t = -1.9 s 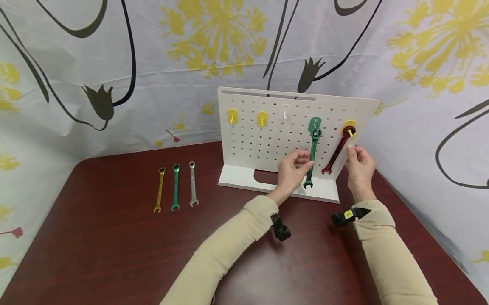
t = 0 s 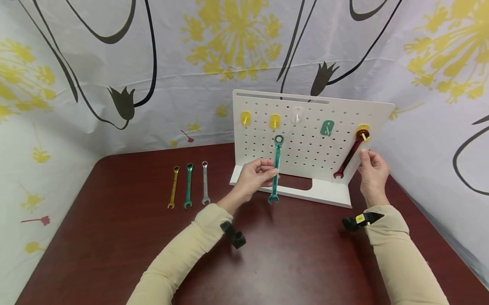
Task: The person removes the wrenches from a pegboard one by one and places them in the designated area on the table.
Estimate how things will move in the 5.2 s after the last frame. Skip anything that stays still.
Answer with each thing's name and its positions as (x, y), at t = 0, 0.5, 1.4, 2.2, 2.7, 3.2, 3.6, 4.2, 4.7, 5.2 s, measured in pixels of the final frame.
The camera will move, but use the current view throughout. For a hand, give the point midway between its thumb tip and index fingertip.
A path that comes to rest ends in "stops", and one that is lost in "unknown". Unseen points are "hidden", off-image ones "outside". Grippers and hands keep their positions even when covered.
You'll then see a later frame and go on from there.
large green wrench: (277, 168) (235, 170) (175, 182) (159, 189) stops
left hand: (281, 168) (239, 169) (178, 180) (163, 185) (164, 186) (163, 187) (163, 188) (166, 173) (228, 161) (287, 165)

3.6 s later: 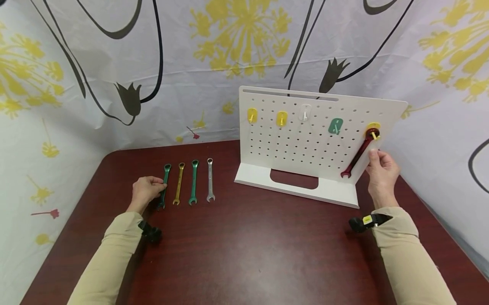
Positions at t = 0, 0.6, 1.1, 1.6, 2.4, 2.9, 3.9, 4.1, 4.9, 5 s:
left hand: (169, 184) (171, 170) (233, 159) (294, 164) (346, 161) (359, 157) (364, 154) (364, 154) (366, 158) (368, 160)

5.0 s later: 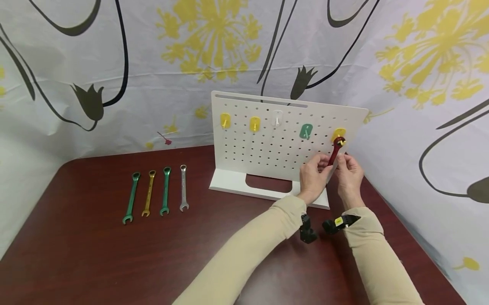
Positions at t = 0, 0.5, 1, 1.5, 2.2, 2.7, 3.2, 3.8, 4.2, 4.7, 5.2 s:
red wrench: (331, 162) (331, 168) (331, 174) (334, 174) (318, 175) (285, 178) (240, 177) (192, 180) (171, 186) (149, 192) (127, 196)
left hand: (336, 162) (336, 168) (336, 173) (340, 173) (323, 175) (290, 177) (245, 175) (195, 176) (175, 181) (153, 186) (132, 190)

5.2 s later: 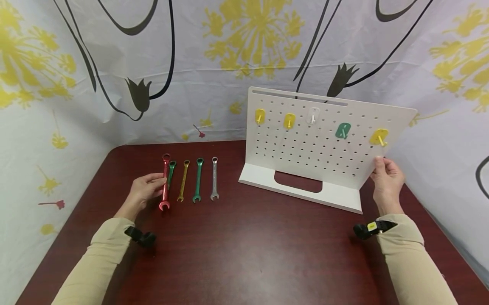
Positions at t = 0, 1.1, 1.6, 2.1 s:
red wrench: (165, 182) (153, 186) stops
left hand: (170, 177) (158, 181) stops

